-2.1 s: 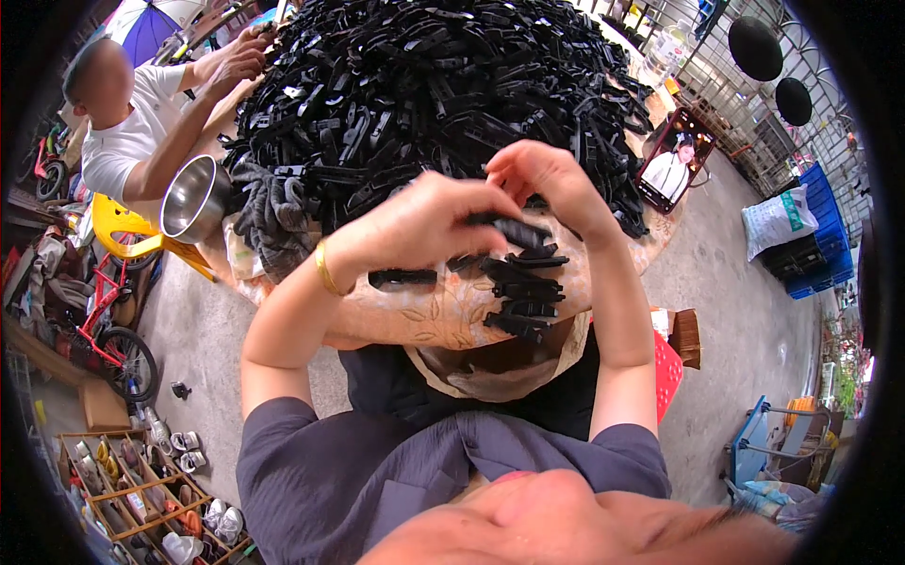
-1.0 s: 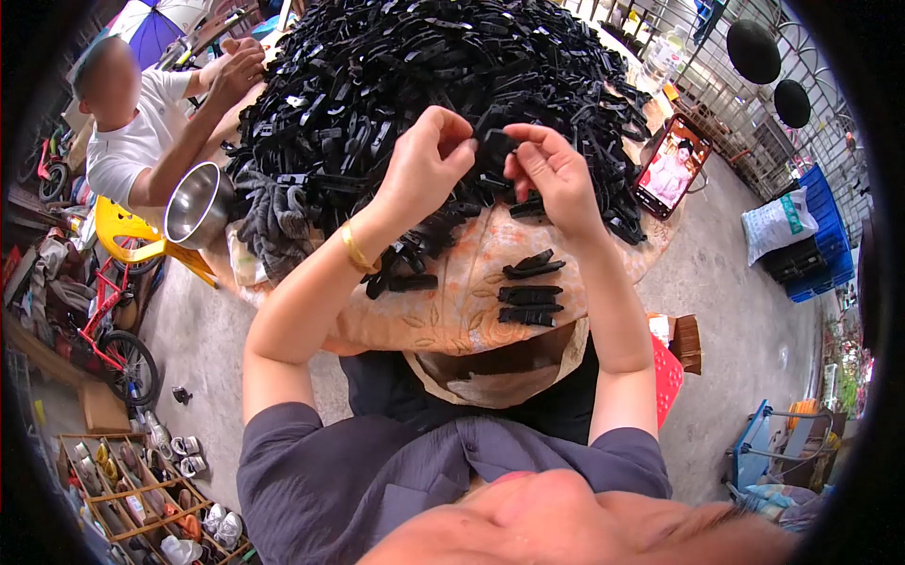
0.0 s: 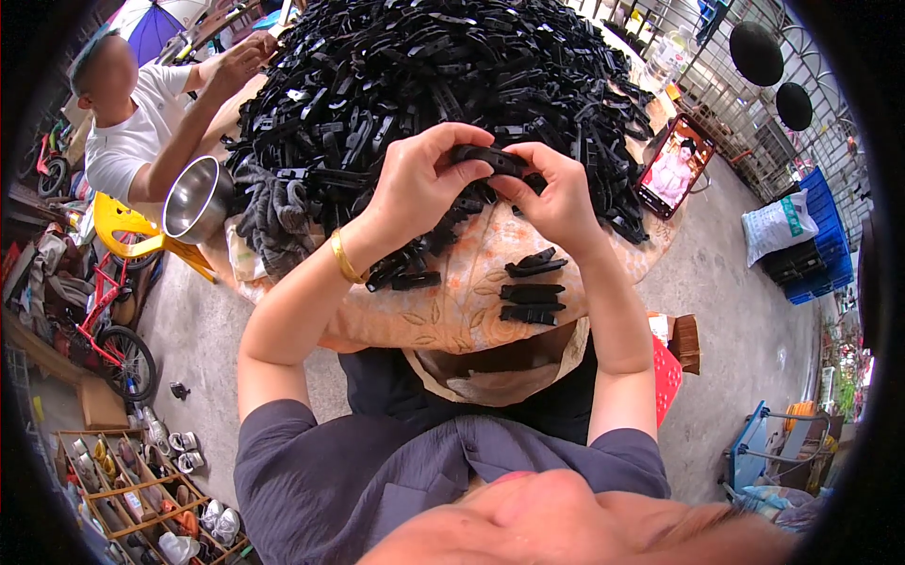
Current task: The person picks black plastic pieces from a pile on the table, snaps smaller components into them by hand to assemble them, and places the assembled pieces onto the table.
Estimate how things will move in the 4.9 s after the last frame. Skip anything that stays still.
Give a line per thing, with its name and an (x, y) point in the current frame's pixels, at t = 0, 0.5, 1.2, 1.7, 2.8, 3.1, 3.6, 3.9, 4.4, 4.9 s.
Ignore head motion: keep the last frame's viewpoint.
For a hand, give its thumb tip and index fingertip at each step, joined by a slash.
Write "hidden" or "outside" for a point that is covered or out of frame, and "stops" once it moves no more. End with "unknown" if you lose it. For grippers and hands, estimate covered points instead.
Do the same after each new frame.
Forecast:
black plastic piece: (488, 160) (495, 289) stops
black plastic piece: hidden hidden (392, 124) (453, 155) (478, 162) (492, 190) (500, 274) stops
black plastic piece: hidden hidden hidden hidden hidden hidden (479, 170) (460, 144) (489, 169) (487, 177)
left hand: (480, 171)/(485, 141) (506, 253)/(510, 235) (401, 139)/(393, 106) (446, 129)/(457, 129) (476, 171)/(484, 129) (496, 204)/(508, 157) (485, 187)/(479, 151) (470, 159)/(476, 143) (473, 154)/(477, 164) (477, 191)/(476, 164)
right hand: (493, 184)/(498, 158) (494, 188)/(497, 168) (496, 184)/(503, 172) (524, 143)/(526, 142) (491, 184)/(494, 156) (524, 150)/(515, 142) (503, 168)/(511, 157) (503, 205)/(501, 184) (499, 191)/(488, 163) (498, 187)/(487, 145)

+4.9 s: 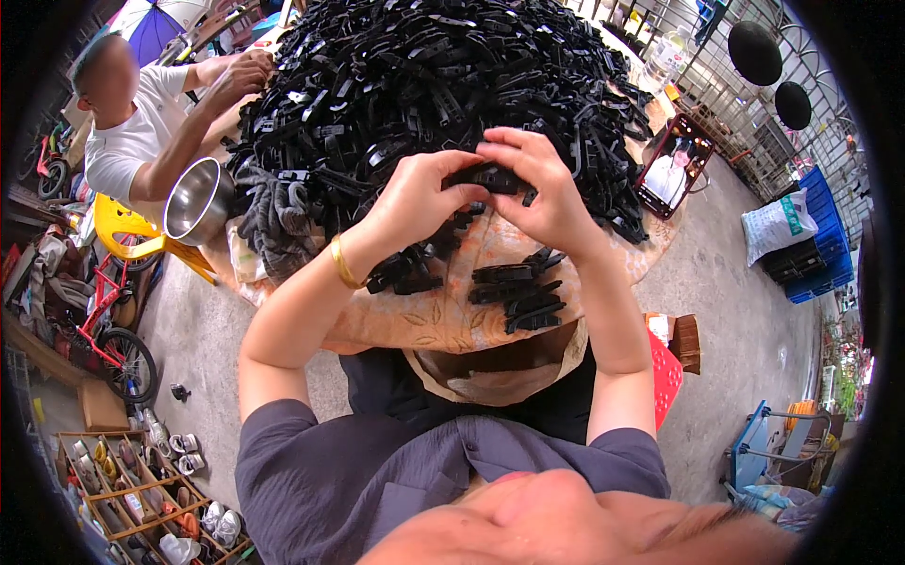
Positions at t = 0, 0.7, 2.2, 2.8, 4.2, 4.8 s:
black plastic piece: (488, 178) (516, 255) (502, 265) hidden hidden hidden
black plastic piece: hidden hidden (479, 170) (539, 275) (507, 263) (507, 263)
left hand: (478, 192)/(477, 165) (505, 278)/(519, 246) (477, 168)/(481, 147) (514, 288)/(541, 261) (477, 146)/(500, 95) (335, 192)/(342, 169)
right hand: (499, 188)/(488, 146) (507, 173)/(512, 152) (490, 192)/(487, 157) (477, 189)/(465, 165) (515, 143)/(524, 116) (480, 181)/(470, 137)

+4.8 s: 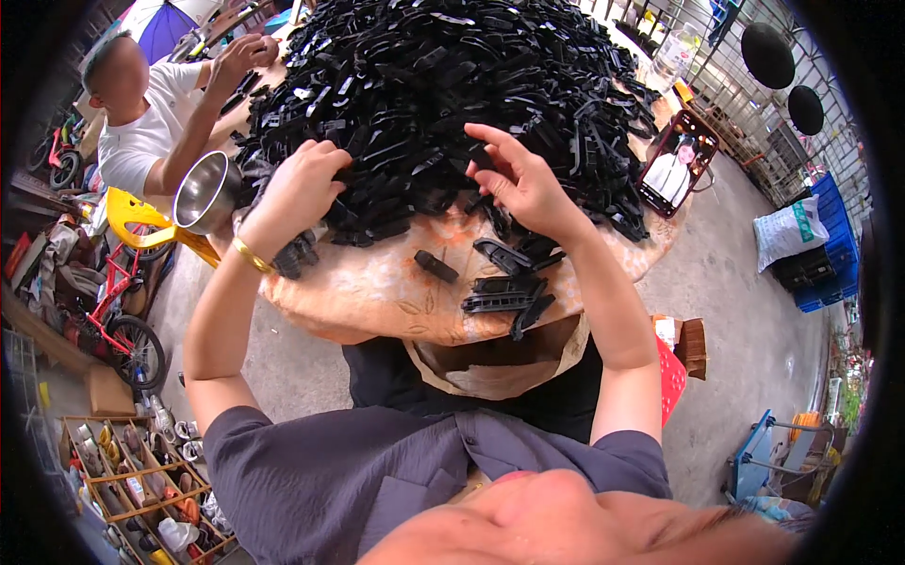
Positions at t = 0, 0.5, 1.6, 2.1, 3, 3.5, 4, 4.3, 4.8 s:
black plastic piece: hidden (466, 138) (480, 167) (513, 229) hidden hidden hidden hidden hidden
left hand: (337, 186)/(344, 163) (467, 153)/(481, 133) (473, 178)/(477, 156) (501, 231)/(515, 206) (496, 315)/(529, 249) (495, 340)/(527, 284) (488, 367)/(523, 357) (468, 394)/(481, 382) (487, 292)/(496, 285)
right hand: (477, 176)/(467, 133) (494, 155)/(487, 138) (496, 181)/(493, 157) (557, 208)/(559, 204) (566, 304)/(576, 277) (527, 353)/(563, 325) (517, 327)/(513, 290) (507, 372)/(505, 352) (483, 407)/(492, 403)

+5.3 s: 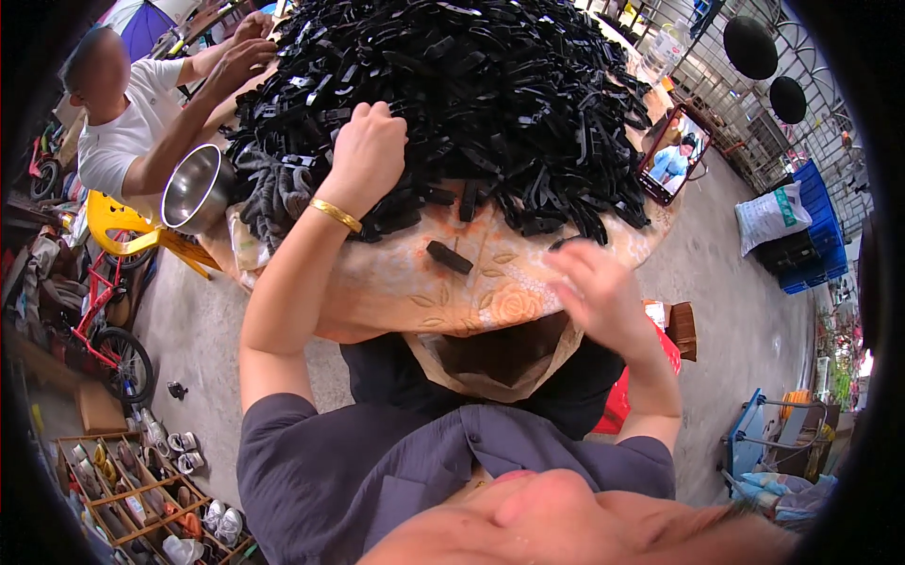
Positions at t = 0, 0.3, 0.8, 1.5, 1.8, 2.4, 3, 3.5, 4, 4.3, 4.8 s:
small black plastic clip: (450, 257) (450, 257) (450, 257) (450, 257) (450, 257) (450, 257) (450, 257) (450, 257) (463, 262) (502, 204) hidden
black plastic piece: hidden hidden (400, 107) (431, 129) (470, 135) (463, 141) (483, 155) (485, 157) (509, 177) (549, 177) hidden
left hand: (400, 141)/(398, 136) (409, 134)/(405, 132) (410, 112)/(402, 73) (440, 139)/(439, 126) (451, 159)/(463, 138) (467, 155)/(462, 122) (469, 151)/(485, 147) (471, 168)/(476, 143) (459, 280)/(483, 254) (481, 224)/(493, 204) (455, 136)/(448, 121)
right hand: (560, 288)/(550, 262) (545, 221)/(531, 203) (500, 191)/(495, 170) (495, 130)/(508, 113) (485, 129)/(479, 126) (485, 148)/(475, 127) (503, 150)/(487, 140) (493, 178)/(490, 147) (517, 196)/(533, 184) (543, 185)/(558, 175) (520, 367)/(526, 342)

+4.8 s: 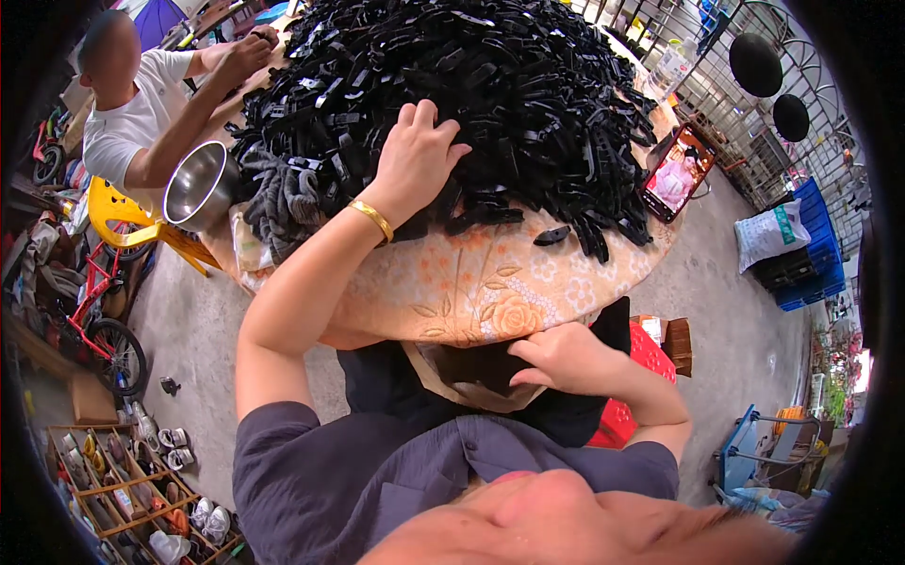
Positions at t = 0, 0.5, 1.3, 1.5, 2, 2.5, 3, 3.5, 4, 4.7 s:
black plastic piece: hidden (437, 106) (468, 150) (493, 153) (514, 189) (521, 292) stops
black plastic piece: hidden hidden hidden hidden hidden hidden (458, 135) (486, 170) (485, 165) (485, 173)
left hand: (461, 146)/(454, 130) (427, 138)/(430, 124) (476, 156)/(470, 145) (481, 165)/(474, 148) (502, 203)/(497, 184) (490, 165)/(494, 168) (449, 136)/(457, 123) (470, 183)/(484, 170) (486, 186)/(484, 176) (461, 157)/(487, 169)
right hand: (518, 379)/(525, 355) (500, 223)/(500, 207) (485, 173)/(481, 142) (492, 166)/(504, 121) (536, 140)/(547, 112) (517, 155)/(526, 134) (486, 224)/(479, 200) (486, 187)/(478, 160) (492, 190)/(479, 163) (499, 180)/(485, 152)

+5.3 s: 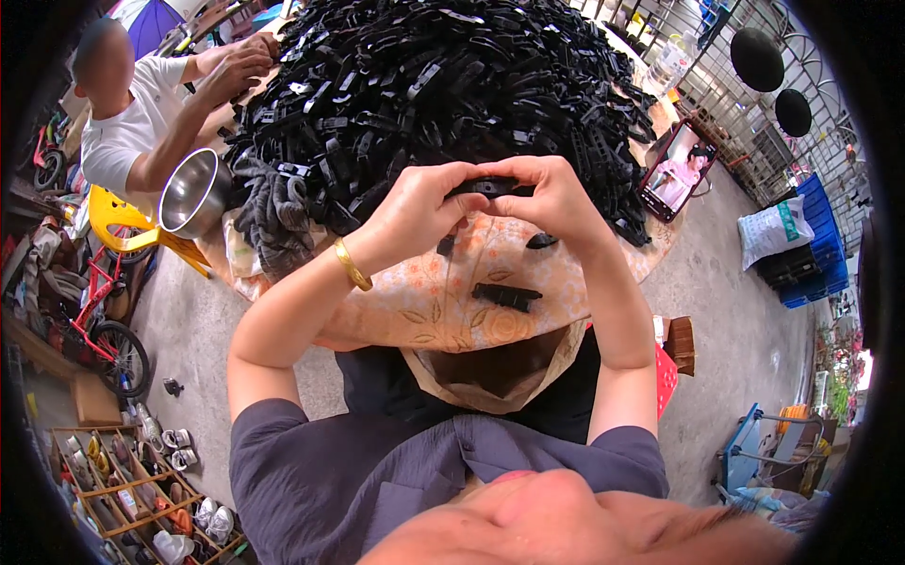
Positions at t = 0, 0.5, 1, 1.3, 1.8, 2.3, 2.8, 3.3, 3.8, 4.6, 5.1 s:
black plastic piece: (488, 186) (506, 271) (506, 271) (506, 271) (506, 271) (506, 271) (506, 271) (506, 271) (506, 271) (506, 271) hidden
black plastic piece: hidden hidden (448, 123) (459, 162) (475, 146) (491, 162) (504, 259) (500, 282) (500, 282) (500, 282) hidden
small black plastic clip: hidden (487, 200) (502, 156) (482, 169) (485, 163) (490, 167) hidden hidden hidden hidden hidden
black plastic piece: hidden hidden hidden hidden hidden hidden hidden hidden (455, 156) (475, 165) (510, 283)
left hand: (480, 201)/(481, 178) (465, 190)/(472, 182) (439, 127)/(443, 118) (457, 147)/(468, 144) (454, 152)/(466, 149) (466, 183)/(472, 150) (494, 273)/(505, 244) (463, 210)/(478, 196) (460, 166)/(457, 139) (476, 177)/(480, 150) (502, 297)/(522, 268)
right hand: (492, 204)/(477, 174) (491, 214)/(488, 194) (498, 167)/(491, 131) (482, 180)/(480, 154) (487, 173)/(491, 154) (488, 177)/(496, 134) (494, 181)/(500, 171) (500, 201)/(503, 188) (508, 153)/(505, 139) (485, 186)/(486, 157) (481, 193)/(486, 174)

